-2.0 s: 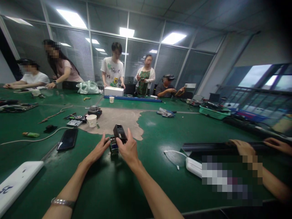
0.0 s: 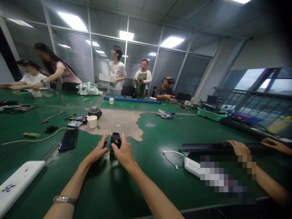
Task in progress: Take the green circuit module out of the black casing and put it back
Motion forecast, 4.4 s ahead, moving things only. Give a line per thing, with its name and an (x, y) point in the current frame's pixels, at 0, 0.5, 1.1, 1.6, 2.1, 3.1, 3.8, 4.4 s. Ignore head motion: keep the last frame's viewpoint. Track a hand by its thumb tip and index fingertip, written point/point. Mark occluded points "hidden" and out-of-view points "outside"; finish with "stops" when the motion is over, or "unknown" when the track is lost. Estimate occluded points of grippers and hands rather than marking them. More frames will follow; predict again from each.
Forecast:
black plastic casing: (116, 141) (118, 136) (113, 141) (113, 143) (126, 134) (137, 143) (114, 140) (112, 143)
left hand: (107, 148)/(105, 133) (107, 142)/(102, 132) (107, 140)/(102, 132) (108, 138)/(103, 132) unknown
right hand: (114, 144)/(123, 133) (116, 139)/(125, 129) (111, 147)/(119, 135) (110, 150)/(118, 137) (125, 139)/(134, 129) (135, 149)/(143, 138) (112, 146)/(121, 133) (109, 151)/(118, 137)

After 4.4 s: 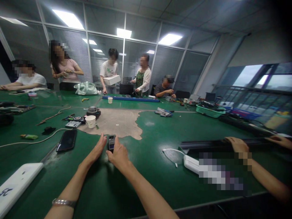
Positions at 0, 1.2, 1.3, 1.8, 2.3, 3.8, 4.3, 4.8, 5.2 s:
black plastic casing: (111, 143) (136, 135) (140, 137) (140, 143) (139, 144) (111, 141) (111, 143) (126, 133) (136, 142)
left hand: (106, 138)/(105, 133) (108, 139)/(105, 133) (111, 143)/(105, 133) (114, 156)/(106, 133) (112, 155)/(106, 134) unknown
right hand: (108, 151)/(117, 136) (135, 139)/(143, 130) (139, 141)/(148, 133) (139, 148)/(147, 138) (138, 150)/(147, 139) (108, 149)/(118, 135) (107, 151)/(119, 137) (125, 138)/(135, 128) (135, 147)/(144, 136)

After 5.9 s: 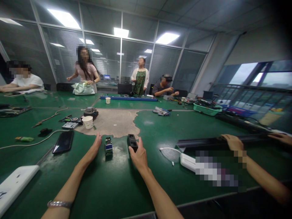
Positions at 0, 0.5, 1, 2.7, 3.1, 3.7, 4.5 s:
black plastic casing: (132, 142) (111, 140) (108, 142) (135, 142) (130, 141) (109, 141) (109, 144)
right hand: (131, 147)/(139, 137) (109, 145)/(119, 132) (105, 149)/(115, 134) (133, 149)/(143, 138) (129, 146)/(138, 135) (106, 146)/(117, 133) (106, 153)/(117, 138)

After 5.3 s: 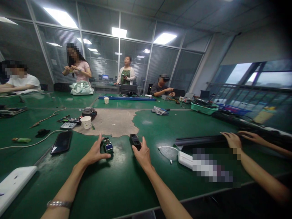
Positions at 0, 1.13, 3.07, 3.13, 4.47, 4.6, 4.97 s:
black plastic casing: (135, 142) (110, 140) (135, 143) (135, 143) (107, 141) (107, 144) (107, 144)
left hand: (109, 154)/(101, 134) (102, 144)/(98, 133) unknown
right hand: (135, 146)/(143, 137) (108, 145)/(119, 132) (135, 148)/(144, 137) (134, 149)/(143, 138) (105, 147)/(116, 134) (105, 151)/(115, 137) (105, 153)/(115, 138)

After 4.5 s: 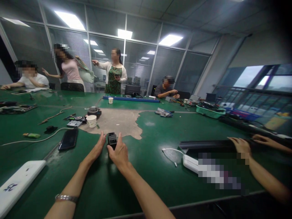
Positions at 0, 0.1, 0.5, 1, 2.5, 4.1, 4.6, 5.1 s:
black plastic casing: (112, 140) (112, 143) (112, 143) (129, 134) (113, 140) (135, 141) (135, 142) (117, 139)
right hand: (110, 146)/(121, 134) (110, 150)/(120, 137) (109, 152)/(119, 137) (127, 139)/(137, 128) (111, 144)/(122, 133) (134, 147)/(143, 137) (133, 148)/(142, 137) (116, 144)/(125, 131)

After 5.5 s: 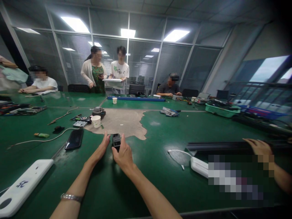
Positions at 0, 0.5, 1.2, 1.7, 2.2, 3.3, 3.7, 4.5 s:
black plastic casing: (116, 141) (116, 144) (138, 141) (139, 144) (124, 140) (118, 144) (119, 142) (141, 146)
right hand: (114, 148)/(124, 134) (114, 153)/(123, 138) (137, 145)/(146, 135) (139, 150)/(148, 139) (123, 145)/(133, 132) (114, 154)/(126, 138) (116, 148)/(126, 136) (137, 151)/(148, 140)

